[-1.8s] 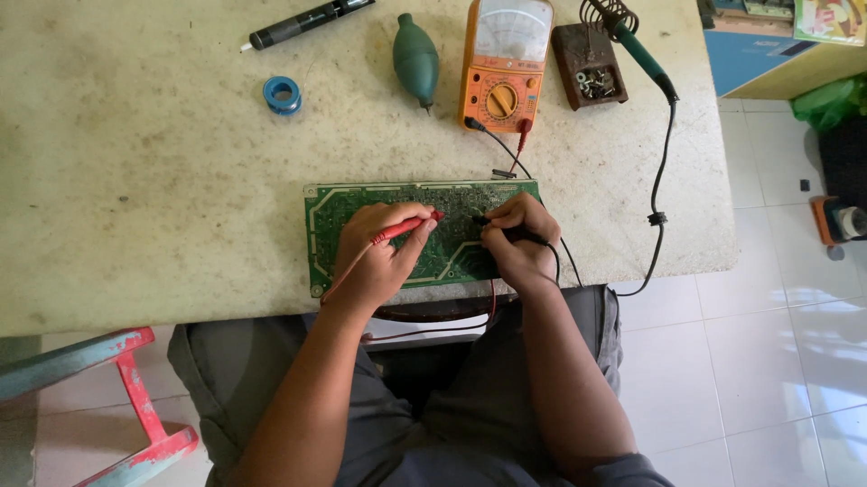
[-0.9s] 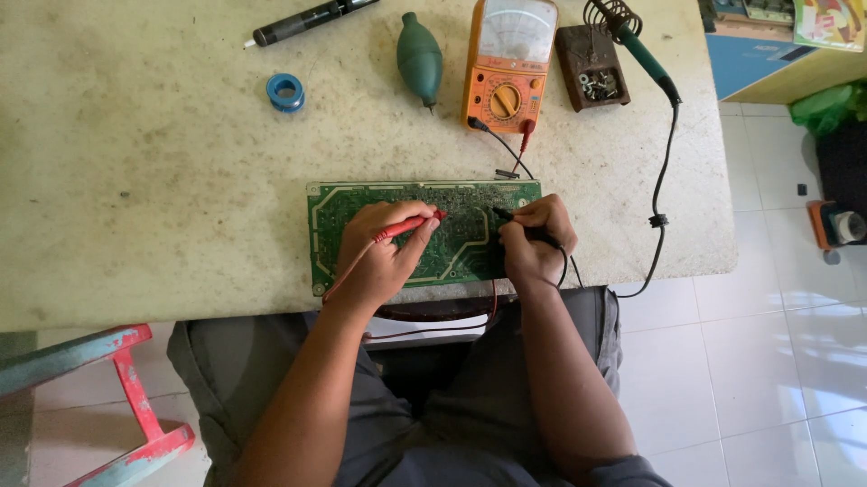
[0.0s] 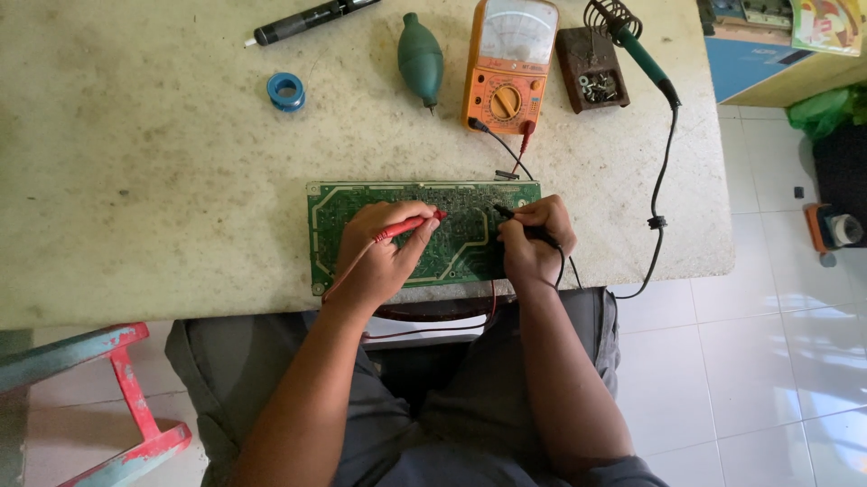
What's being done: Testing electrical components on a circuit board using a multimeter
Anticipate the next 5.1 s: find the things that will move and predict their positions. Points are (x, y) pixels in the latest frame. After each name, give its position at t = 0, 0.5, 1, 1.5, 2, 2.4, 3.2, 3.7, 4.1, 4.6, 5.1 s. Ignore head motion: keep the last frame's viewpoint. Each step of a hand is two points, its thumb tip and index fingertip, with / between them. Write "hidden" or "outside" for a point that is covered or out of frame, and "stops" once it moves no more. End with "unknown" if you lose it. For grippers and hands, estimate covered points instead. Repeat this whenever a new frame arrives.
red multimeter probe: (408, 225) (408, 223) (403, 222) (384, 219) stops
black multimeter probe: (523, 225) (524, 223) (524, 224) (523, 224) (524, 223) (524, 223) (523, 222) (522, 223) (522, 223) (522, 222) (479, 240)
left hand: (434, 218)/(434, 216) (437, 219)/(435, 216) (431, 216)/(430, 211) (406, 211)/(405, 212) stops
right hand: (513, 221)/(523, 227) (511, 221)/(520, 225) (512, 222)/(519, 225) (510, 223)/(520, 225) (509, 222)/(520, 226) (510, 222)/(519, 224) (509, 222)/(519, 225) (509, 222)/(520, 225) (509, 221)/(520, 225) (511, 219)/(517, 220) (466, 241)/(475, 245)

